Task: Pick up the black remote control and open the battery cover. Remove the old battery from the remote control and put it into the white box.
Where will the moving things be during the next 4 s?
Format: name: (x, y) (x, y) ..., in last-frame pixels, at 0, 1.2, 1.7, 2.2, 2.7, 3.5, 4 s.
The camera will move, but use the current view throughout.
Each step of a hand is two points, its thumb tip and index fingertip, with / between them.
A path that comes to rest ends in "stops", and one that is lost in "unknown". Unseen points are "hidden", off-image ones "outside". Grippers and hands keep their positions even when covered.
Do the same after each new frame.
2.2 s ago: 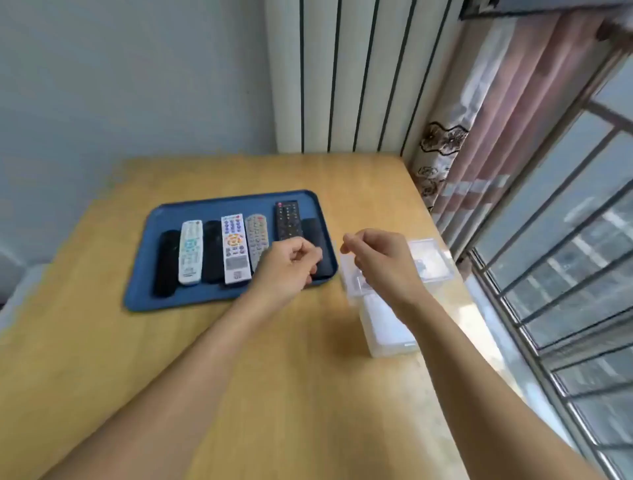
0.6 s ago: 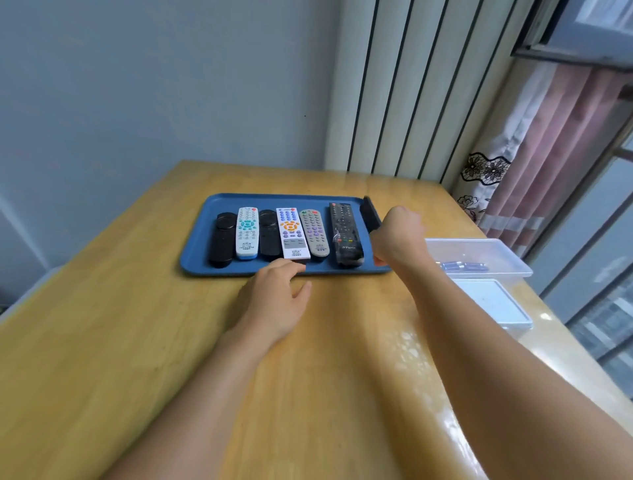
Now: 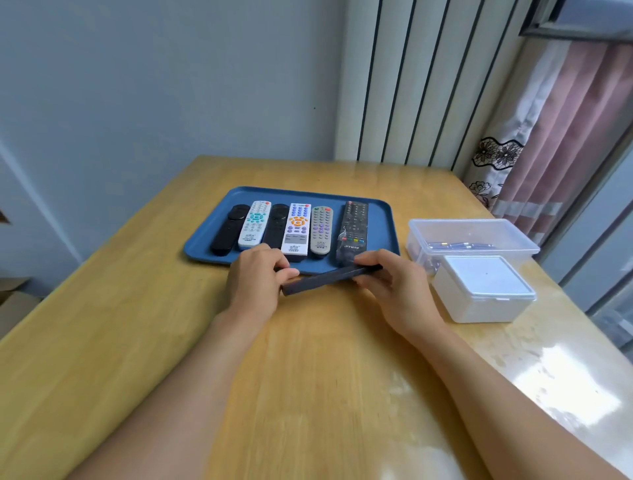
slim black remote control: (329, 278) (334, 290) (311, 297) (323, 299) (301, 268) (242, 283) (141, 275)
black battery cover: hidden (355, 261) (364, 314) (370, 316) stops
white box with hinged lid: (483, 289) (483, 289) (483, 289) (483, 289) (361, 282) (300, 308) (210, 303)
old dark battery: hidden hidden (323, 262) (339, 264) (310, 237) (243, 255) hidden
old dark battery: hidden hidden (332, 264) (348, 266) (316, 239) (250, 257) hidden
left hand: (291, 272)/(287, 271) (344, 278)/(351, 278) (324, 268)/(335, 283) (346, 273)/(353, 280) (377, 288)/(337, 238) (294, 342)/(264, 266) (194, 253)/(152, 250)
right hand: (361, 281)/(357, 265) (341, 270)/(355, 250) (352, 300)/(357, 290) (431, 277)/(471, 255) (344, 256)/(382, 284) (324, 217)/(326, 226) (247, 298)/(247, 299)

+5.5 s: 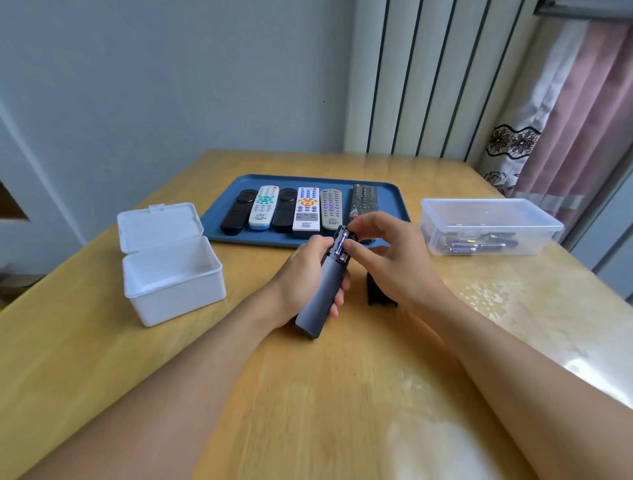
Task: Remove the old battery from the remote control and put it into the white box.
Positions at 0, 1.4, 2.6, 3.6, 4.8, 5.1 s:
slim black remote control: (326, 284) (320, 273) (312, 274) (313, 273) (294, 289) (294, 291)
old dark battery: (339, 243) (353, 225) (197, 272) stops
old dark battery: (346, 247) (323, 234) (331, 237) (329, 239) (208, 222) (148, 288)
left hand: (333, 242)/(351, 268) (328, 241)/(339, 247) (323, 235)/(339, 247) (322, 238)/(338, 257) (289, 251)/(300, 252) (291, 268)/(286, 250)
right hand: (346, 241)/(350, 230) (365, 213)/(367, 209) (331, 253)/(336, 225) (334, 254)/(332, 247) (238, 237)/(243, 227) (221, 219)/(226, 216)

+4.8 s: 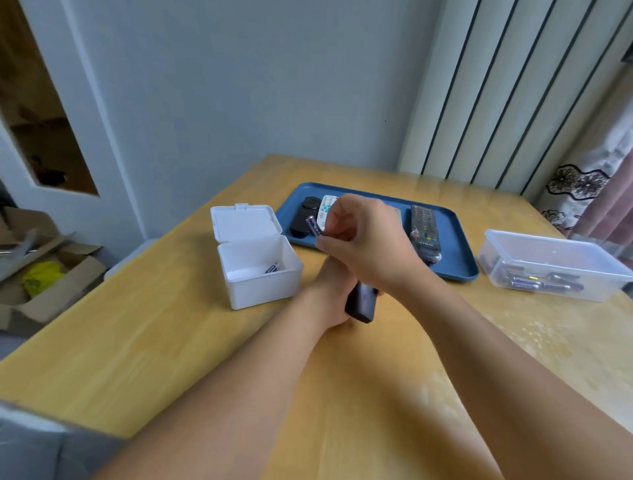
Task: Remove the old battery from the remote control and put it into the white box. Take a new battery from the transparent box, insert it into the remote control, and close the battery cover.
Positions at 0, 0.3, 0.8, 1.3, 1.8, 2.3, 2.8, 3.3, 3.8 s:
slim black remote control: (363, 297) (362, 299) (416, 279) (468, 296) (482, 306) (493, 323) (497, 326) (503, 338) (495, 334)
transparent battery box: (554, 265) (554, 265) (554, 265) (564, 292) (567, 303) (561, 287) (545, 285) (567, 307) (573, 309)
old dark battery: (315, 227) (252, 276) (252, 276) hidden hidden hidden hidden hidden hidden
left hand: (360, 261)/(375, 264) (359, 277)/(362, 260) (450, 253)/(442, 259) (509, 274)/(501, 273) (538, 282)/(522, 278) (555, 308)/(543, 288) (565, 314)/(552, 284) (572, 330)/(566, 303) (563, 327)/(547, 295)
right hand: (323, 242)/(331, 234) (311, 223)/(315, 221) (513, 278)/(523, 248) (528, 290)/(520, 263) (611, 221)/(628, 239) (599, 249)/(610, 202) (568, 229)/(573, 230) (580, 304)/(571, 266) (583, 308)/(594, 318)

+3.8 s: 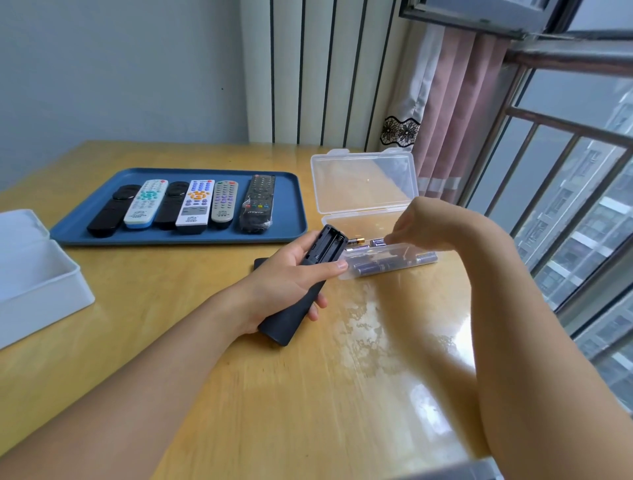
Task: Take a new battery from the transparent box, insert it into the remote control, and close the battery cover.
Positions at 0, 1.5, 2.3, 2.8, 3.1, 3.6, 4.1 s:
slim black remote control: (304, 286) (305, 261) (315, 261) (316, 259) (316, 259) (307, 263) (251, 253)
transparent battery box: (381, 242) (383, 252) (392, 253) (392, 252) (388, 251) (382, 256) (388, 251)
new blue battery: hidden hidden hidden hidden hidden (395, 243) (297, 188)
left hand: (349, 263)/(344, 237) (346, 255)/(321, 230) (353, 261)/(332, 220) (345, 255)/(341, 217) (344, 256)/(338, 228) (338, 247)/(327, 230) (282, 222)/(281, 215)
right hand: (386, 240)/(396, 246) (371, 268)/(369, 265) (419, 237)/(419, 243) (419, 252)/(435, 255) (432, 260)/(437, 256) (395, 248)/(409, 255) (301, 186)/(288, 192)

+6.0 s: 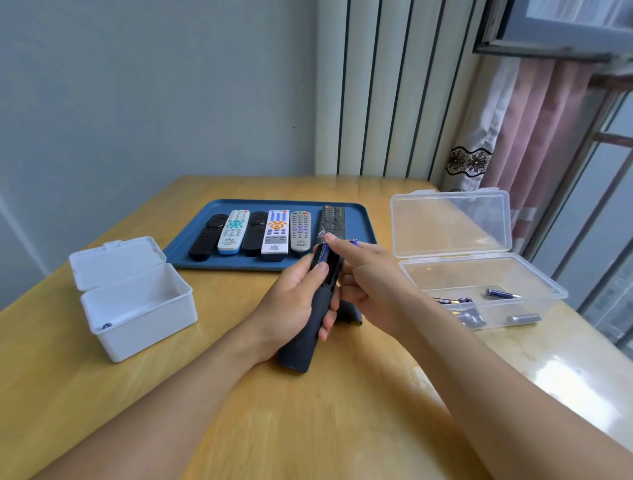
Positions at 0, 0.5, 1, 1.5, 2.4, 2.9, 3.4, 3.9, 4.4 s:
slim black remote control: (313, 308) (302, 298) (299, 296) (297, 294) (301, 293) (298, 291) (299, 298) (308, 294) (307, 298)
black battery cover: (349, 312) (349, 312) (349, 312) (349, 312) (349, 312) (349, 312) (343, 309) (328, 248) (327, 253)
new blue battery: (322, 254) (306, 246) (301, 255) (295, 250) (301, 246) (298, 250) (306, 254) hidden hidden
new blue and gold battery: (355, 243) (345, 247) (324, 242) (312, 257) (309, 247) (307, 249) (315, 255) hidden hidden
left hand: (329, 262)/(347, 269) (312, 250)/(326, 266) (293, 238)/(326, 262) (295, 248)/(310, 264) (312, 253)/(322, 259) (312, 255)/(320, 257) (316, 264)/(323, 267) (310, 253)/(339, 267) (314, 256)/(339, 274)
right hand: (324, 236)/(320, 252) (338, 231)/(332, 244) (333, 226)/(331, 235) (307, 264)/(315, 259) (307, 260)/(309, 253) (347, 249)/(326, 239) (336, 328)/(342, 299) (318, 269)/(328, 218) (317, 275)/(328, 228)

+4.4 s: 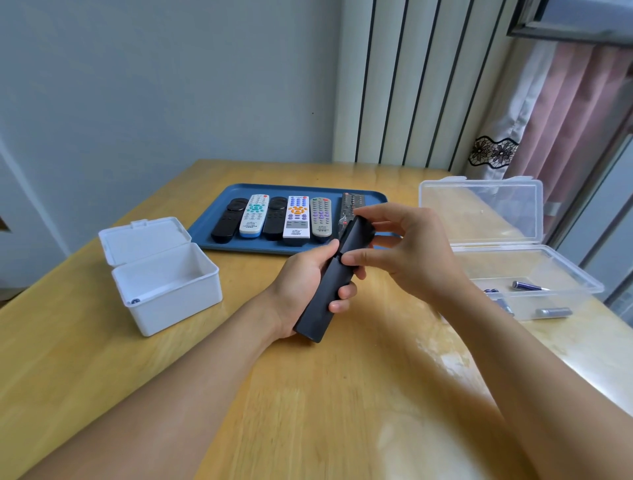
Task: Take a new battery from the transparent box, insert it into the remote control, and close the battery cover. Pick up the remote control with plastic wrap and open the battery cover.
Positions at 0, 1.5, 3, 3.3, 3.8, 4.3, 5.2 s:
slim black remote control: (332, 282) (358, 232) (355, 202) (362, 206) stops
black battery cover: (357, 237) (370, 217) hidden hidden hidden hidden hidden
plastic-wrapped black remote control: (350, 212) (350, 212) (350, 212) (350, 212) (344, 213) (339, 206) (337, 271)
left hand: (340, 240)/(366, 260) (347, 238)/(347, 267) (328, 240)/(331, 239) (323, 237)/(330, 239) (324, 236)/(330, 239) (322, 234)/(329, 236) (358, 262)/(360, 224)
right hand: (344, 259)/(355, 212) (375, 217)/(372, 201) (392, 236)/(377, 234) (374, 230)/(366, 226) (345, 221)/(361, 227) (344, 226)/(351, 228) (388, 225)/(370, 182)

